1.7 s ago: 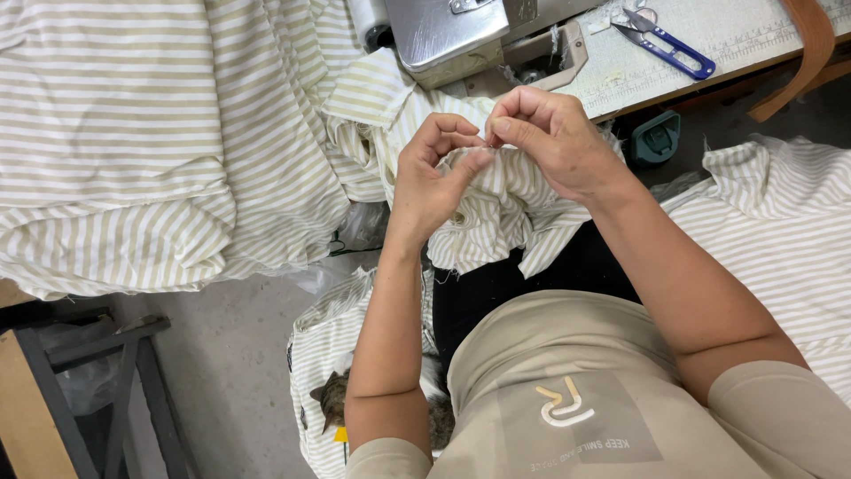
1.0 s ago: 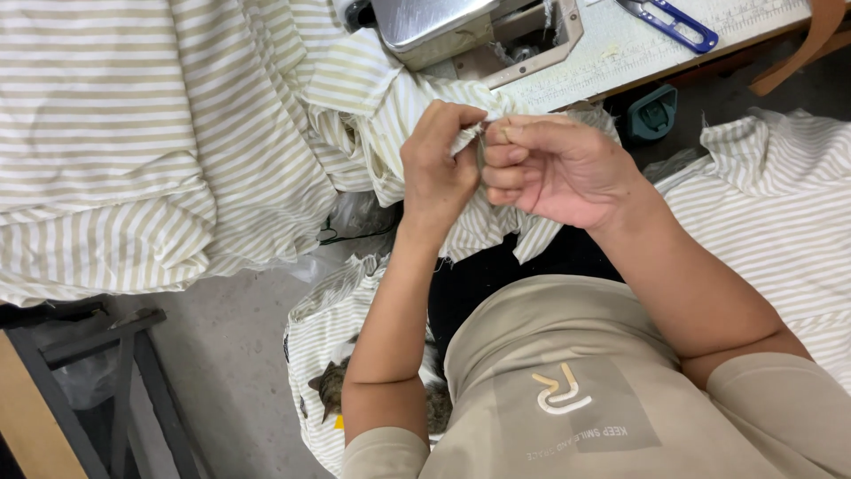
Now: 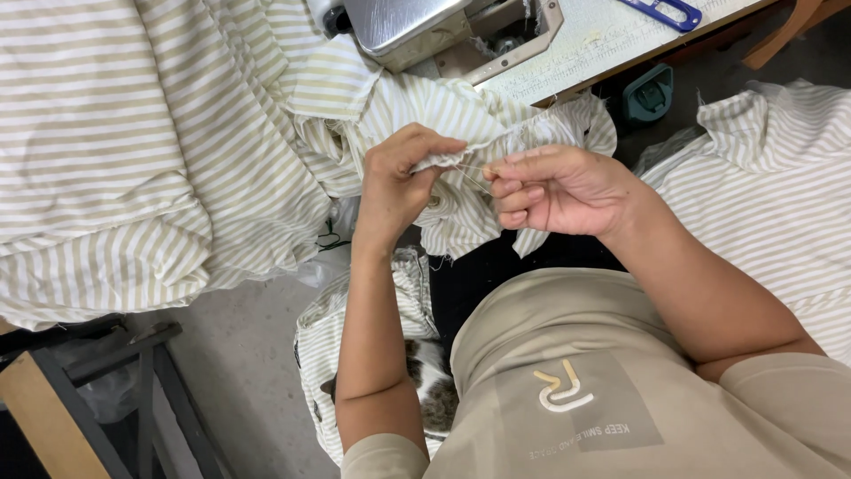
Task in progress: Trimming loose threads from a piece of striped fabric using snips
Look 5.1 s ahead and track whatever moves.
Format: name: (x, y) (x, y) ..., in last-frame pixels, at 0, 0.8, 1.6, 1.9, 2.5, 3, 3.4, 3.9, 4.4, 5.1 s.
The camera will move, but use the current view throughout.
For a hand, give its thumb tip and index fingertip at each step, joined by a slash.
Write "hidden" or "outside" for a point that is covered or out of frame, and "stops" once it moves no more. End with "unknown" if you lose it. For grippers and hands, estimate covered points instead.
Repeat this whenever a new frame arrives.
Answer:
beige and white striped shirt: (452, 146) (454, 166) (462, 142) stops
loose white thread: (473, 168) (476, 160) hidden hidden hidden (517, 179) hidden hidden hidden (554, 161)
left hand: (455, 161)/(463, 145) (447, 152)/(458, 158) (498, 151)/(496, 169) (503, 155)/(494, 165) (516, 147)/(513, 141) (517, 160)/(517, 154) (519, 150)/(517, 153) (521, 150)/(523, 137) (524, 156)/(523, 138) (525, 170)/(525, 157)
right hand: (505, 172)/(490, 179) (521, 127)/(505, 124) (494, 163)/(469, 170) (500, 151)/(474, 156) (496, 169)/(474, 172) (537, 150)/(517, 148) (518, 184)/(499, 192) (513, 190)/(494, 193) (582, 143)/(569, 144) (581, 131)/(570, 139)

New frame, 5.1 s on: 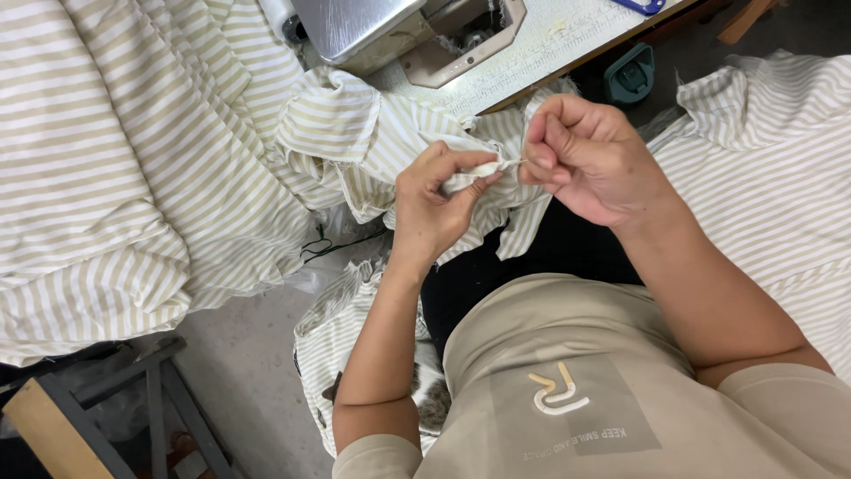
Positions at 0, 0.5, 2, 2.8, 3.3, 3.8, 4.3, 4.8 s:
beige and white striped shirt: (425, 153) (425, 154) (437, 162) (468, 168) (490, 172) (481, 184) (491, 199) (491, 199)
loose white thread: (519, 162) hidden hidden (629, 211) (608, 179) (585, 166) (595, 160) (598, 152)
left hand: (493, 171)/(492, 159) (477, 163)/(475, 166) (512, 166)/(516, 158) (569, 171)/(587, 185) (581, 144)/(566, 151) (572, 157)/(564, 158) (548, 140)/(531, 136) (538, 142)/(528, 138)
right hand: (543, 131)/(533, 139) (554, 121)/(555, 110) (554, 188)/(544, 206) (677, 220)/(637, 230) (661, 195)/(622, 196) (635, 164)/(602, 187) (643, 159)/(607, 175) (643, 152)/(606, 166)

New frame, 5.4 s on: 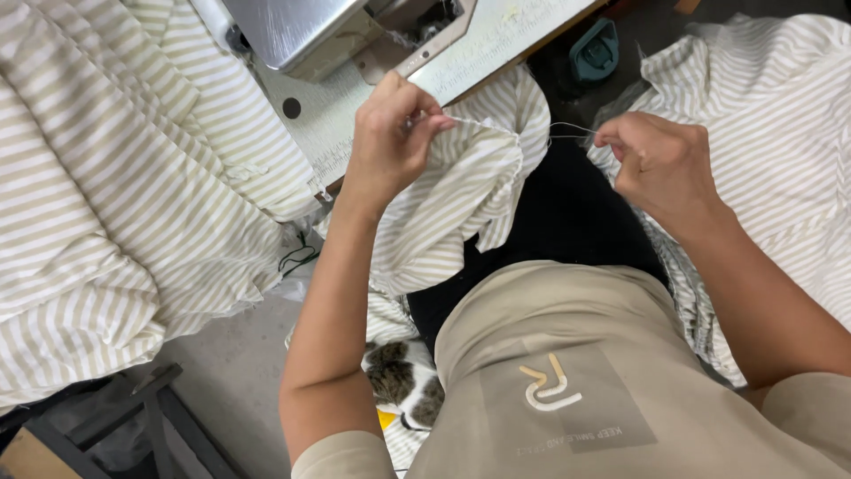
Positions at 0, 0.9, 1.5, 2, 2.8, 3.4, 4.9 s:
beige and white striped shirt: (449, 193) (435, 194) (435, 204) (450, 194) stops
loose white thread: (574, 130) (537, 178) (554, 221) (570, 177) (589, 128) hidden hidden
left hand: (456, 122)/(434, 128) (499, 201)/(495, 195) (516, 275)/(509, 267) (485, 204)/(485, 206) (450, 186)/(442, 194) (457, 213)/(451, 192) (453, 193)/(455, 198)
right hand: (642, 161)/(604, 151) (558, 150)/(549, 166) (636, 149)/(618, 161) (583, 83)/(571, 103) (658, 20)/(646, 50) (540, 146)/(556, 157) (526, 144)/(535, 146)

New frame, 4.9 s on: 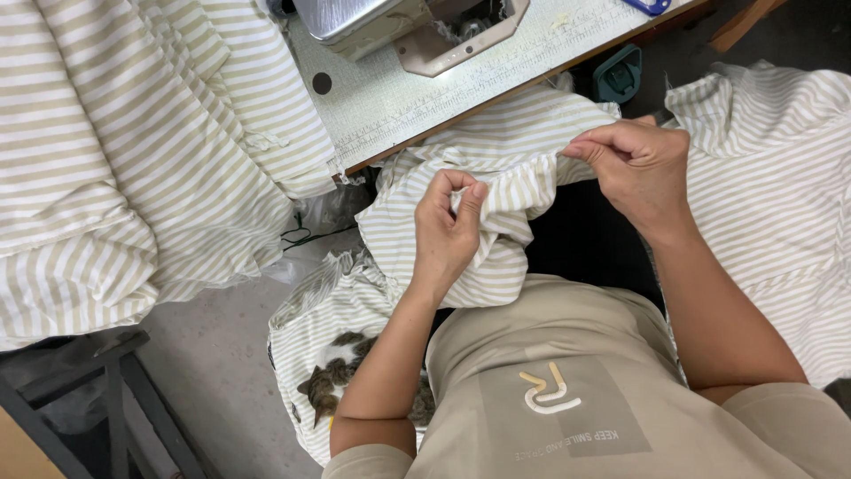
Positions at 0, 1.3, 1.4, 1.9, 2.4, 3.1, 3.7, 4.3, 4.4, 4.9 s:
left hand: (480, 185)/(480, 190) (510, 168)/(507, 167) (507, 168)/(503, 167) (483, 183)/(471, 179) (500, 174)/(499, 169) (510, 178)/(504, 175) (500, 178)/(494, 170) (473, 184)/(465, 188) (473, 179)/(468, 183) (502, 185)/(496, 192)
right hand: (560, 145)/(569, 149) (544, 149)/(556, 154) (548, 148)/(558, 152) (563, 144)/(575, 150) (567, 138)/(579, 144) (561, 140)/(575, 146) (567, 145)/(577, 151) (621, 77)/(611, 130) (620, 73)/(609, 125) (640, 75)/(630, 127)

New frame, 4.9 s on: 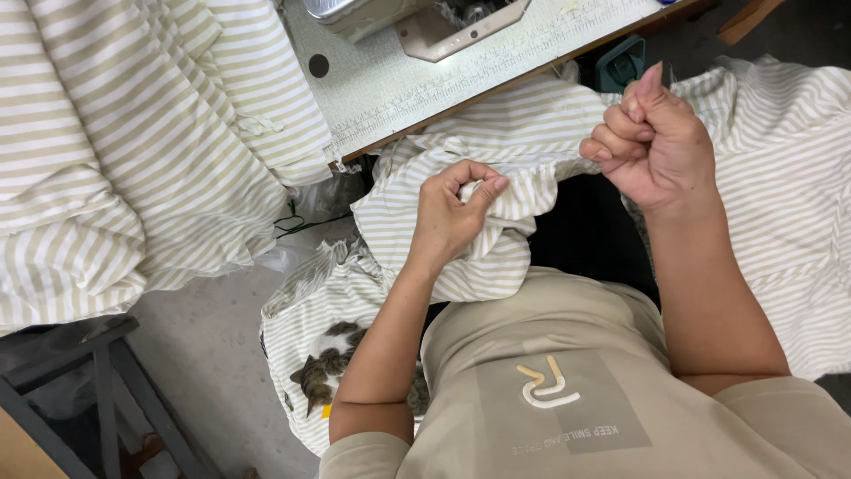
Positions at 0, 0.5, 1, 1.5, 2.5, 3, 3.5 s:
left hand: (505, 177)/(499, 184) (482, 169)/(480, 170) (505, 177)/(500, 188) (504, 185)/(498, 182) (479, 174)/(475, 184) (524, 200)/(476, 126) (530, 210)/(480, 130)
right hand: (653, 65)/(640, 120) (677, 50)/(659, 108) (669, 59)/(653, 115) (691, 48)/(673, 105) (798, 25)/(769, 97) (498, 191)/(498, 158) (537, 165)/(539, 163)

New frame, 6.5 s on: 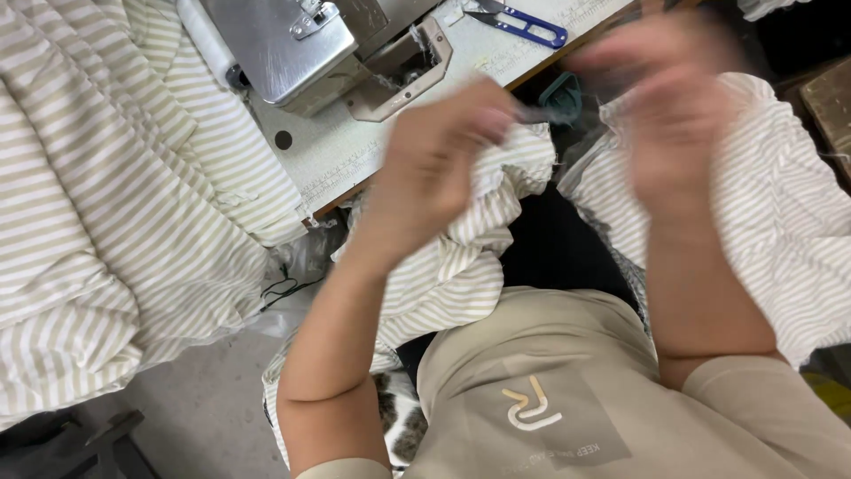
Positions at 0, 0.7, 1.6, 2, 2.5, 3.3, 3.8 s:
loose white thread: hidden (728, 76) (640, 122) (603, 142) (169, 202) (457, 209) (393, 174)
left hand: (457, 137)/(508, 140) (583, 185)/(557, 212) unknown
right hand: (668, 96)/(628, 80) (735, 101)/(695, 112) (471, 164)/(479, 181) (625, 114)/(580, 127) (464, 173)/(463, 154) (459, 202)/(451, 204) (457, 190)/(451, 192)

